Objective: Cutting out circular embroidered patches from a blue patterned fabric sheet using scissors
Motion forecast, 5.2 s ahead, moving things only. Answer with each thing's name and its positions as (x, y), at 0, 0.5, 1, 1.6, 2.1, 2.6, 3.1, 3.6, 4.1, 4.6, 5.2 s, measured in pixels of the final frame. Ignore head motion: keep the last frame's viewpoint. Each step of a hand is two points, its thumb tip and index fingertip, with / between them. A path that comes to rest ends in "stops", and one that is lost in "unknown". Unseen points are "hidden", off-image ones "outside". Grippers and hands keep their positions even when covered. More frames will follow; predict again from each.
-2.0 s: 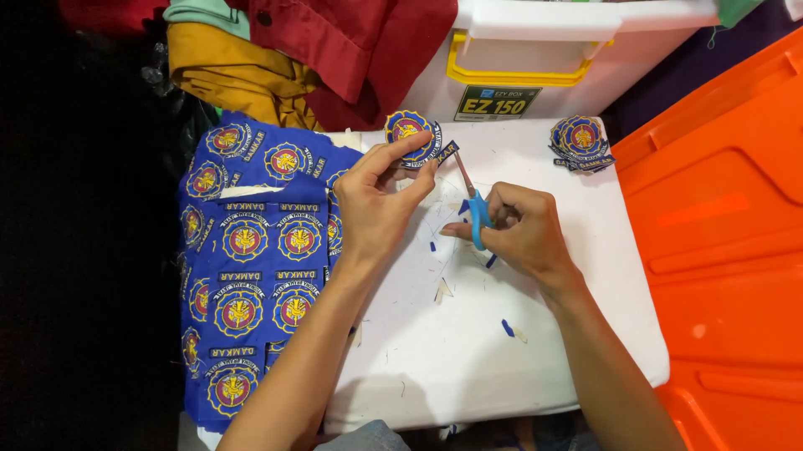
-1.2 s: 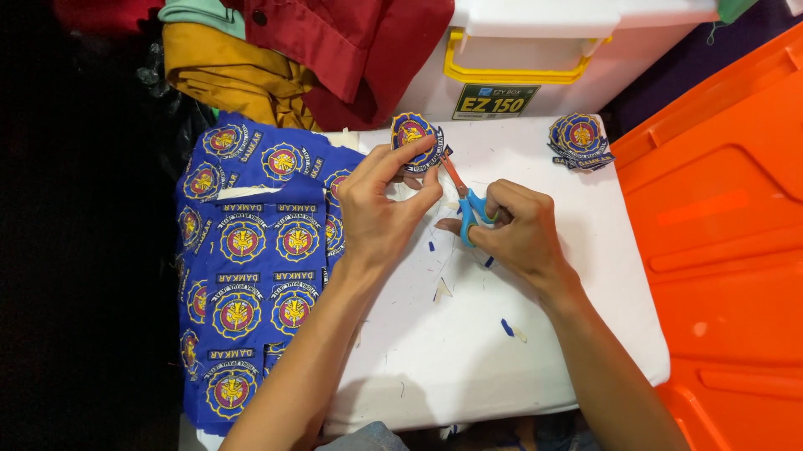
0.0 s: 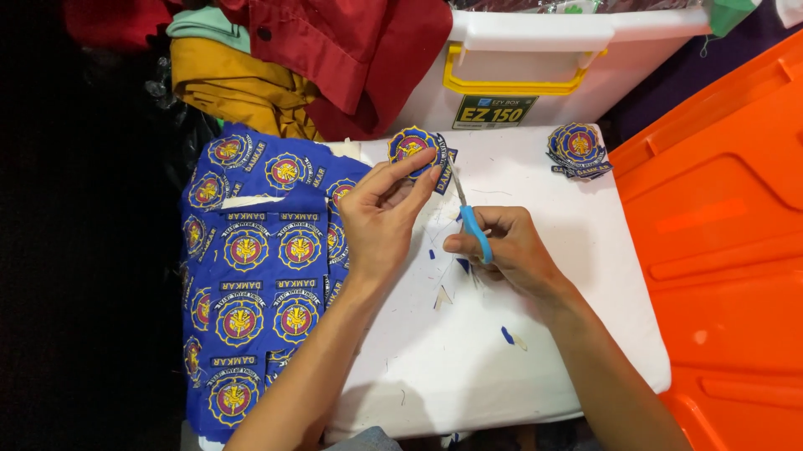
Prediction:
round embroidered DAMKAR patch: (417, 153) (415, 160) (414, 160) (420, 183) (419, 189) (421, 189) (421, 195) (424, 200) (424, 199) stops
left hand: (439, 171)/(429, 147) (437, 181)/(417, 156) (437, 176)/(416, 155) (451, 189)/(433, 143) (454, 193)/(438, 167) (448, 178)/(439, 166) (440, 179)/(431, 175) stops
right hand: (443, 242)/(469, 254) (450, 240)/(471, 258) (459, 236)/(476, 259) (462, 242)/(485, 262) (467, 241)/(486, 262) (457, 255)/(487, 261) (454, 261)/(481, 263) (447, 262)/(471, 261) (447, 258)/(474, 259) (447, 252)/(478, 256) (444, 264)/(476, 258)

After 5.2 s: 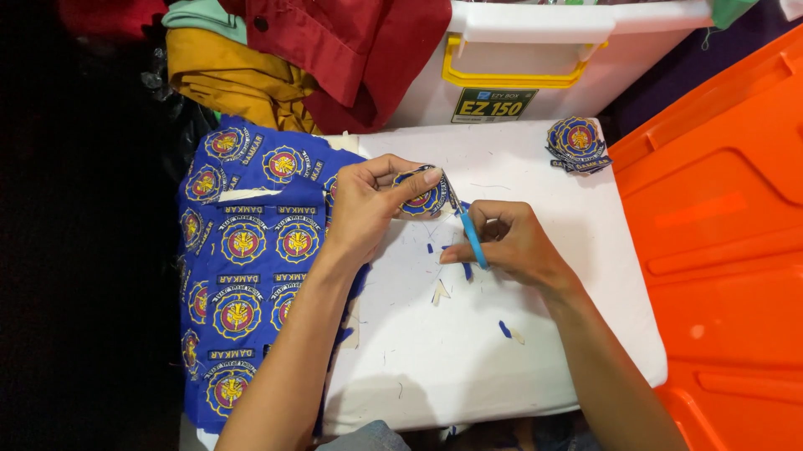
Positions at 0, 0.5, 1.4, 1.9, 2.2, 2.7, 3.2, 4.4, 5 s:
blue-handled scissors: (463, 213) (467, 206) (497, 192) (501, 193) (511, 186) (509, 187) (517, 182) (500, 188) (472, 199)
round embroidered DAMKAR patch: (419, 190) (422, 189) (437, 201) (448, 210) (451, 208) (449, 207) (430, 191) (426, 189) (417, 188)
left hand: (442, 177)/(433, 172) (448, 180)/(443, 158) (456, 192)/(448, 169) (475, 210)/(474, 177) (464, 204)/(463, 189) (475, 201)/(469, 175) (453, 192)/(434, 157) (458, 195)/(447, 162) (448, 171)/(442, 161)
right hand: (444, 259)/(475, 253) (452, 234)/(491, 233) (462, 217)/(497, 224) (468, 210)/(500, 225) (472, 207)/(497, 222) (468, 209)/(487, 216) (486, 206)/(523, 213) (465, 214)/(496, 222) (445, 236)/(479, 232)

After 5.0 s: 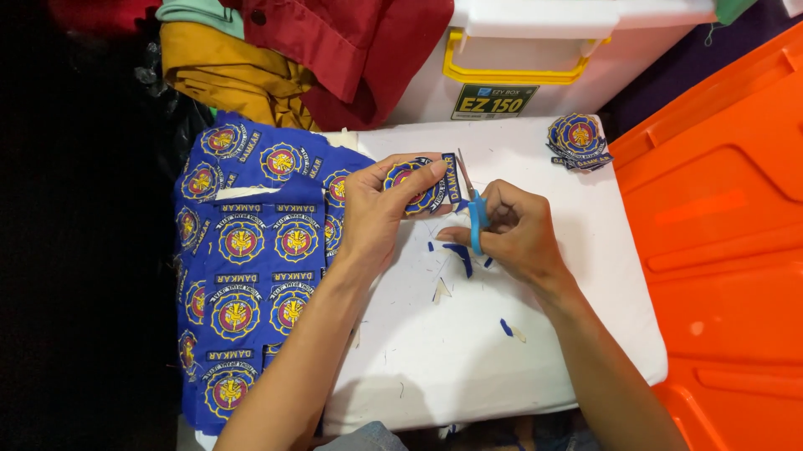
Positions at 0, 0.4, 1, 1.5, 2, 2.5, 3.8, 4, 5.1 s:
left hand: (450, 168)/(443, 158) (451, 171)/(447, 162) (447, 166)/(443, 160) (448, 166)/(446, 161) (448, 167)/(444, 161) (447, 166)/(444, 160) (453, 172)/(448, 167) (452, 171)/(448, 167) (458, 176)/(453, 175)
right hand: (445, 234)/(480, 230) (447, 238)/(478, 233) (446, 244)/(475, 242) (446, 243)/(473, 242) (446, 241)/(478, 242) (448, 237)/(477, 239) (446, 239)/(469, 240) (446, 236)/(472, 241) (437, 246)/(461, 240)

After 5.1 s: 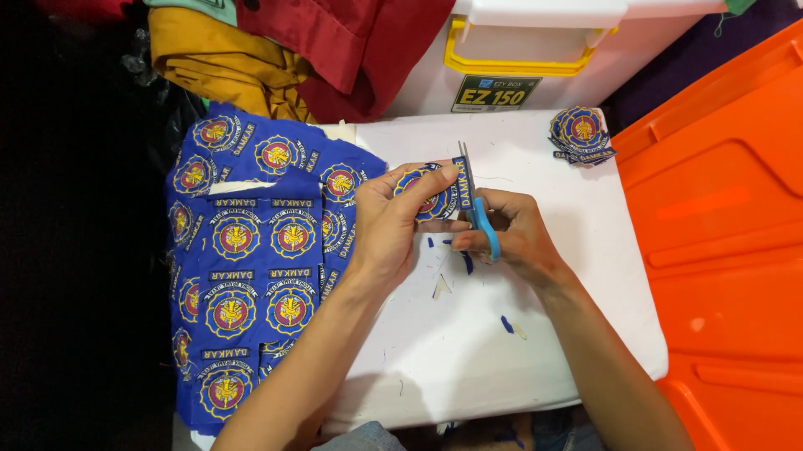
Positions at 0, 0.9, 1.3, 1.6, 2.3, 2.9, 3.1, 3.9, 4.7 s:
round embroidered DAMKAR patch: (429, 192) (424, 186) (417, 178) (411, 176) (414, 175) (413, 175) (413, 175) (403, 166) (400, 162)
left hand: (460, 170)/(455, 169) (453, 163)/(448, 160) (446, 158)/(437, 148) (447, 160)/(432, 144) (444, 160)/(424, 142) (445, 159)/(427, 141) (444, 158)/(425, 141) (443, 158)/(416, 131) (438, 158)/(412, 129)
right hand: (438, 242)/(462, 236) (453, 235)/(475, 236) (448, 241)/(468, 238) (446, 239)/(465, 236) (446, 242)/(460, 239) (445, 239)/(468, 243) (444, 238)/(469, 243) (443, 243)/(461, 242) (444, 244)/(463, 246)

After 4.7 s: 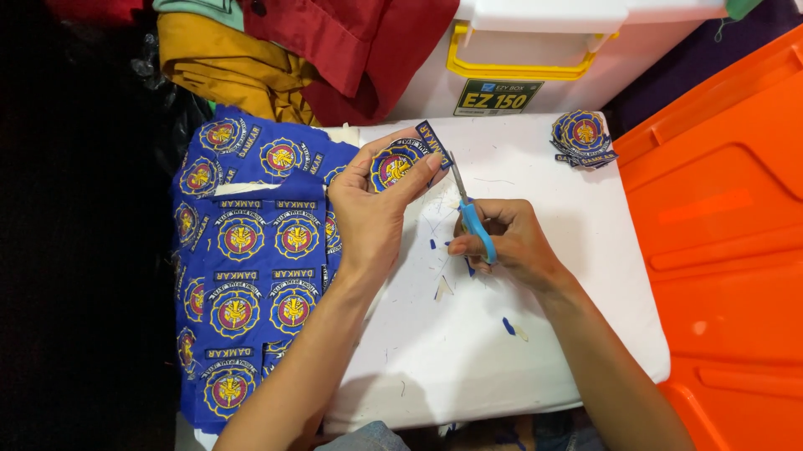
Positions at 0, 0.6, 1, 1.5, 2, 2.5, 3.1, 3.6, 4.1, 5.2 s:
round embroidered DAMKAR patch: (403, 164) (402, 164) (402, 164) (400, 164) (409, 167) (442, 193) (445, 203) stops
left hand: (441, 160)/(415, 132) (439, 159)/(413, 131) (439, 158)/(414, 130) (438, 158)/(413, 129) (436, 159)/(411, 132) (441, 165)/(429, 148) (454, 169)/(443, 159) stops
right hand: (446, 246)/(465, 247) (445, 247)/(468, 249) (445, 246)/(471, 249) (445, 242)/(472, 248) (450, 237)/(465, 241) (449, 233)/(459, 232) (447, 246)/(454, 233) (445, 246)/(460, 238) (447, 245)/(461, 240) (448, 243)/(472, 244)

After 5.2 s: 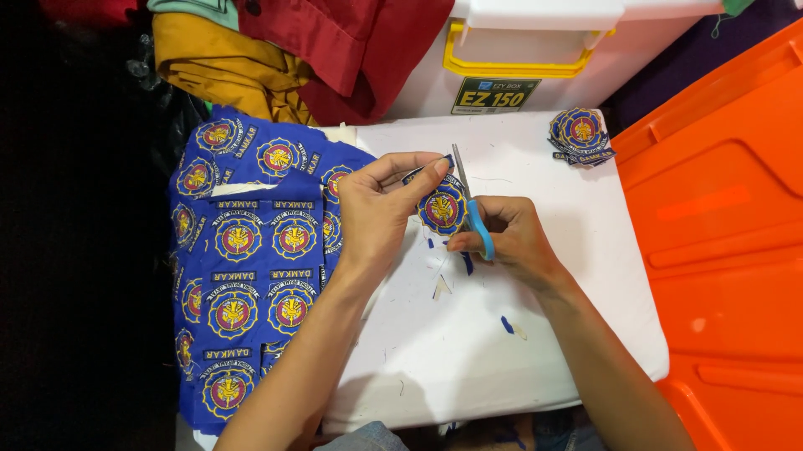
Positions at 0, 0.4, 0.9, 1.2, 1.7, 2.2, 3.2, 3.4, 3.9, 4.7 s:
right hand: (446, 242)/(470, 243) (449, 239)/(469, 239) (442, 249)/(454, 241) (444, 248)/(455, 239) (444, 244)/(462, 240) (446, 241)/(469, 242) stops

